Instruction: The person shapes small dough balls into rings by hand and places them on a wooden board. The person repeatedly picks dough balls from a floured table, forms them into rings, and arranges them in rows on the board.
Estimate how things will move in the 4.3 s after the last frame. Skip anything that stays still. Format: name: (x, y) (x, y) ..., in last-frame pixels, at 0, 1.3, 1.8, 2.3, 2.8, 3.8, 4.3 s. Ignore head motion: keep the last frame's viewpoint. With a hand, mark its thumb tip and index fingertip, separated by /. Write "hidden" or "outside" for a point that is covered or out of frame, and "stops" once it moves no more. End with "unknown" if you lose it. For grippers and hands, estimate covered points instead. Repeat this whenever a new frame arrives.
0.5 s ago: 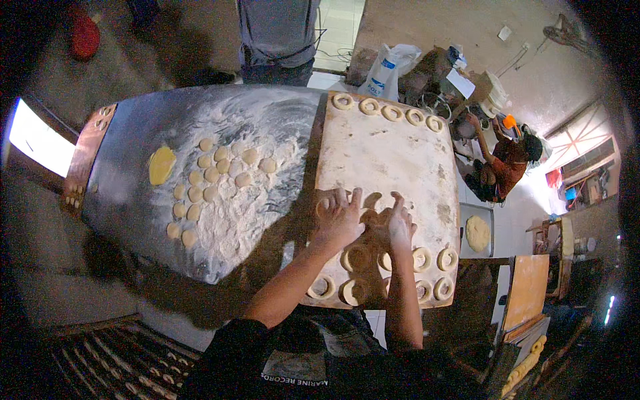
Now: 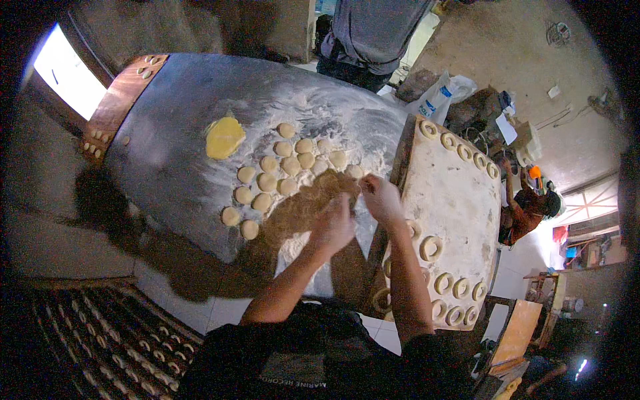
dough ball shaped into a ring: (357, 188) (366, 238) (434, 254) (462, 264) (452, 253) stops
dough ball shaped into a ring: (354, 172) (354, 172) (354, 172) (354, 172) (354, 172) (341, 182) (322, 189)
left hand: (355, 212)/(347, 191) (361, 222)/(355, 198) (441, 244)/(435, 239) (466, 249)/(462, 247) (450, 237)/(449, 211) (330, 189)/(325, 182) (315, 192)/(314, 170)
right hand: (359, 190)/(363, 179) (397, 219)/(386, 204) (449, 247)/(446, 236) (490, 256)/(481, 242) (463, 238)/(479, 231) (344, 189)/(353, 176) (325, 184)/(341, 163)

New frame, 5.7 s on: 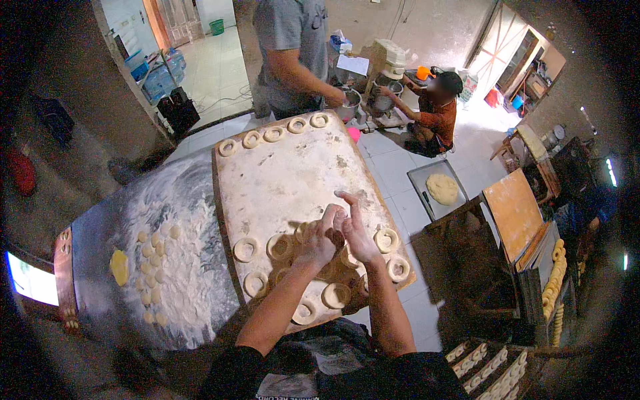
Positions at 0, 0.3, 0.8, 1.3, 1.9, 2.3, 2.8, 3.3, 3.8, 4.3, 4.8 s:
dough ball shaped into a ring: hidden hidden hidden (202, 231) (155, 255) (135, 264) (184, 262) (329, 232) (381, 210) (374, 204) (355, 222)
left hand: (338, 214)/(338, 211) (346, 207)/(343, 198) (336, 222)/(327, 195) (213, 243)/(201, 232) (165, 259)/(164, 252) (155, 264)/(139, 254) (182, 255)/(192, 253) (315, 214)/(318, 212) (376, 192)/(371, 186) (367, 218)/(358, 189) (192, 297)/(184, 292)
right hand: (369, 209)/(347, 201) (356, 199)/(345, 194) (342, 224)/(363, 191) (212, 225)/(216, 221) (164, 258)/(163, 239) (146, 262)/(142, 250) (190, 244)/(180, 243) (353, 206)/(337, 199) (388, 189)/(379, 187) (369, 211)/(387, 186) (192, 279)/(194, 270)

